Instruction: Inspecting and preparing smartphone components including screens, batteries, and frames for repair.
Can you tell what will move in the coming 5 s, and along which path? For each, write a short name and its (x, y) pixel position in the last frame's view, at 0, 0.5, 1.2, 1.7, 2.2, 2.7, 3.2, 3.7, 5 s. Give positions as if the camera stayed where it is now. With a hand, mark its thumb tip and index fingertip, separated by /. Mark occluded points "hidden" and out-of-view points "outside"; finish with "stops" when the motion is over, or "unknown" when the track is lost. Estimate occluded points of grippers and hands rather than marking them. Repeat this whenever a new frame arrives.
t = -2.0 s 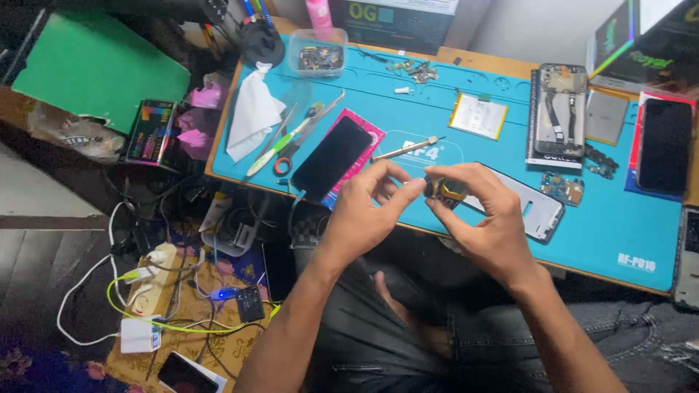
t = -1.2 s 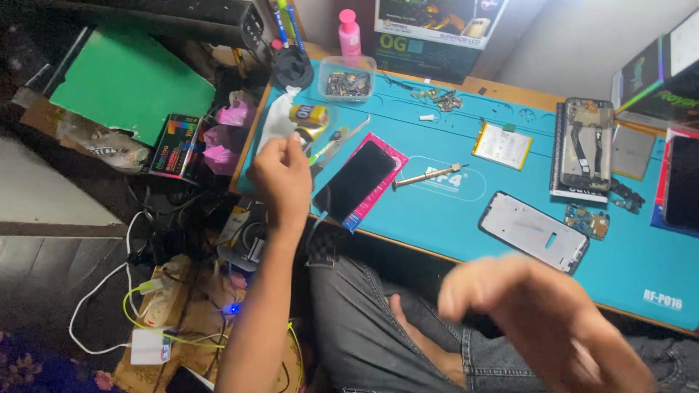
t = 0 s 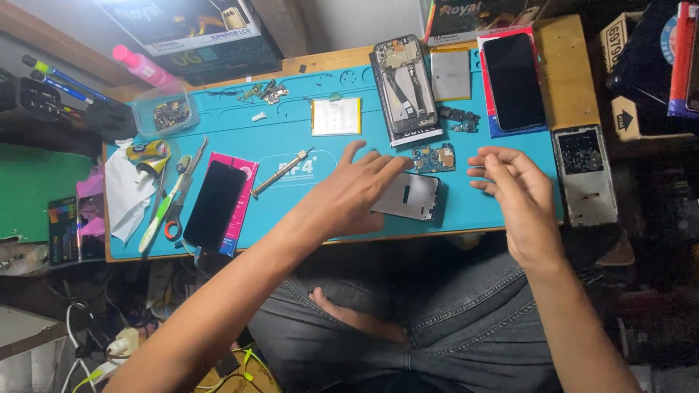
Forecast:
silver phone frame with black rim: (402, 195) (396, 228) (400, 180) (376, 164) (382, 167) (380, 164) (367, 170) stops
metal tweezers: (194, 163) (194, 163) (194, 163) (194, 163) (235, 185) (290, 215) (292, 221) (268, 211) (291, 214)
left hand: (374, 212)/(404, 171) (352, 240)/(410, 208) (284, 173)/(279, 163) (194, 174)/(192, 170) (184, 132)/(181, 135) (302, 213)/(299, 217) (308, 216)/(302, 220) (283, 194)/(286, 204) (303, 207)/(305, 215)
right hand: (490, 157)/(482, 153) (408, 196)/(381, 202) (416, 218)/(384, 144) (387, 203)/(369, 132) (383, 215)/(378, 131) (388, 203)/(375, 135) (372, 210)/(359, 141) (373, 196)/(359, 142) (375, 194)/(360, 143)

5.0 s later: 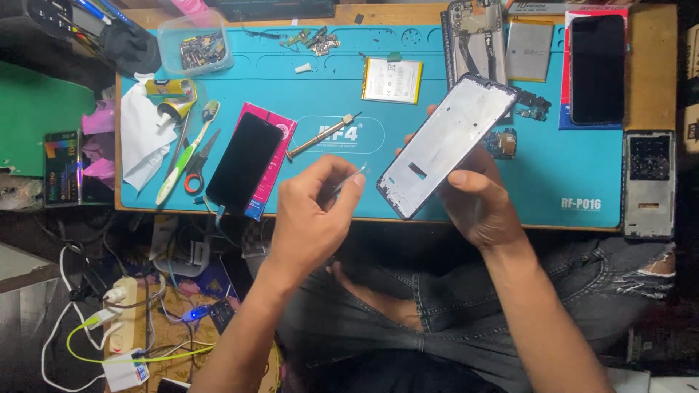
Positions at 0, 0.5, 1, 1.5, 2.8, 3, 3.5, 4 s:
silver phone frame with black rim: (448, 146) (448, 145) (450, 145) (445, 147) (442, 153) (449, 155) (485, 162) (596, 165)
metal tweezers: (343, 183) (349, 193) (295, 171) (342, 182) (190, 121) (189, 139) stops
left hand: (361, 177)/(359, 186) (367, 190)/(360, 198) (312, 149)/(309, 160) (370, 180)/(376, 185) (196, 126)/(185, 101) (238, 136)/(245, 143) (358, 197)/(366, 204) (437, 241)/(448, 213)
right hand: (452, 174)/(430, 113) (450, 173)/(431, 112) (455, 174)/(434, 113) (451, 177)/(428, 114) (473, 161)/(427, 138) (480, 166)/(440, 146) (520, 172)/(474, 146) (647, 187)/(571, 142)

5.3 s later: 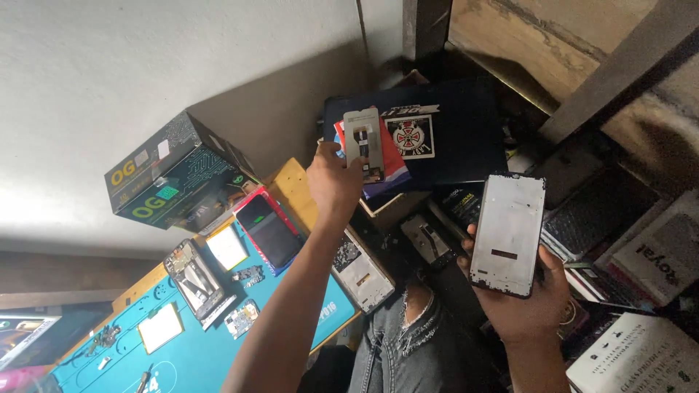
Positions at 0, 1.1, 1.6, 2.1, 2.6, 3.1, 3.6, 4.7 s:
silver phone frame with black rim: (508, 234) (255, 320) (190, 353) (185, 358) (198, 384) (220, 367) (176, 371) outside
replacement LCD screen with OG film: (364, 144) outside outside outside outside outside outside outside
left hand: (361, 159)/(340, 153) outside/(181, 378) outside outside outside outside outside outside
right hand: (542, 246)/(497, 216) (267, 321)/(248, 301) (193, 353)/(185, 338) (189, 357)/(181, 342) (204, 378)/(188, 370) (226, 356)/(212, 354) (180, 381)/(177, 338) outside/(145, 388)

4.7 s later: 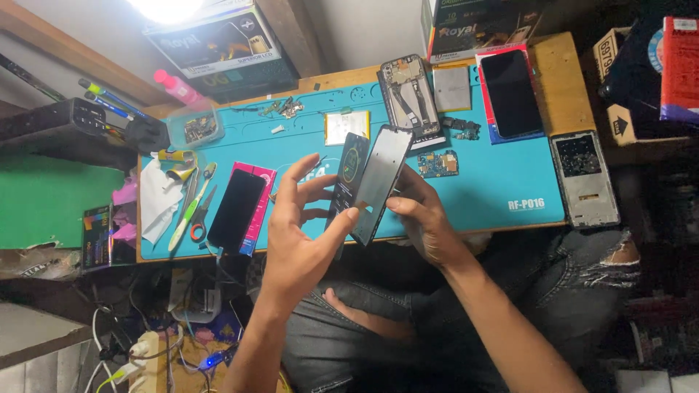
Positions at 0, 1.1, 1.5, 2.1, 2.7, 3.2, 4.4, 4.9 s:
replacement LCD screen with OG film: (347, 188) (357, 189) (359, 189) (362, 193) (365, 195) (381, 182) (392, 169) (384, 191)
left hand: (355, 211)/(319, 156) (360, 204)/(328, 152) (362, 204)/(328, 153) (366, 212)/(336, 157) (367, 219)/(340, 162) (364, 200)/(341, 163) (384, 204)/(383, 212) (341, 152)/(352, 150)
right hand: (388, 198)/(370, 160) (372, 205)/(359, 162) (370, 206)/(357, 166) (369, 209)/(354, 172) (366, 216)/(357, 166) (397, 195)/(390, 143) (392, 170)/(403, 139) (382, 197)/(380, 157)

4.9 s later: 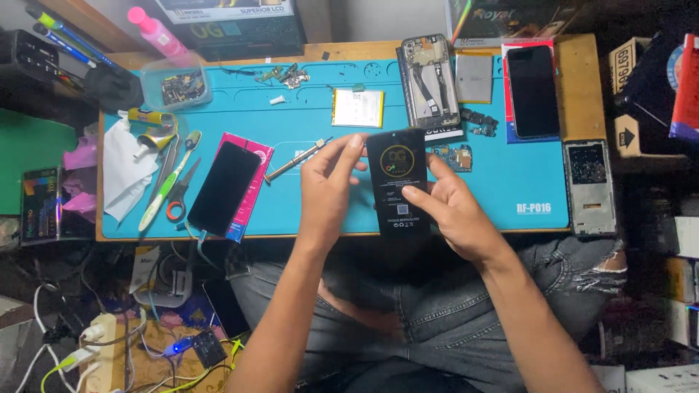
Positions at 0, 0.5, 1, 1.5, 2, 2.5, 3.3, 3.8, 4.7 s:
replacement LCD screen with OG film: (400, 184) (396, 188) (398, 191) (393, 190) (413, 162) (424, 151) (405, 158) (395, 183) (390, 177)
left hand: (359, 137)/(366, 135) (373, 140)/(372, 140) (365, 145)/(372, 143) (389, 141)/(391, 133) (370, 125)/(364, 122) (387, 185)/(398, 193) (394, 195)/(392, 207) (378, 178)/(382, 183) (377, 171)/(381, 170)
right hand: (397, 191)/(397, 146) (391, 201)/(387, 158) (398, 194)/(392, 156) (393, 199)/(384, 162) (410, 167)/(416, 130) (415, 155)/(422, 124) (404, 174)/(404, 129) (396, 187)/(395, 144) (394, 180)/(394, 140)

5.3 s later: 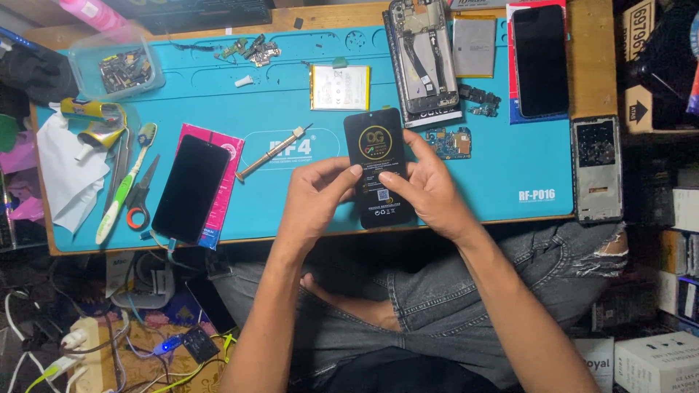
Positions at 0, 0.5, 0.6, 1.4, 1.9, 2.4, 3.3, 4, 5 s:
silver phone frame with black rim: hidden hidden hidden hidden hidden hidden (377, 180) (394, 187) hidden
replacement LCD screen with OG film: (379, 168) (381, 169) (381, 169) (377, 175) (374, 175) (372, 172) (374, 180) (383, 186) (385, 180)
left hand: (368, 167)/(372, 161) (367, 170)/(367, 167) (368, 171)/(368, 167) (361, 148)/(358, 136) (364, 141)/(361, 132) (362, 138)/(359, 127) (391, 204)/(370, 153) (408, 214)/(376, 158) (415, 210)/(356, 144)
right hand: (381, 176)/(384, 128) (382, 176)/(386, 129) (381, 176)/(385, 130) (378, 185)/(378, 140) (381, 184)/(377, 132) (400, 166)/(386, 135) (406, 161)/(405, 105) (394, 168)/(386, 121) (420, 178)/(389, 107)

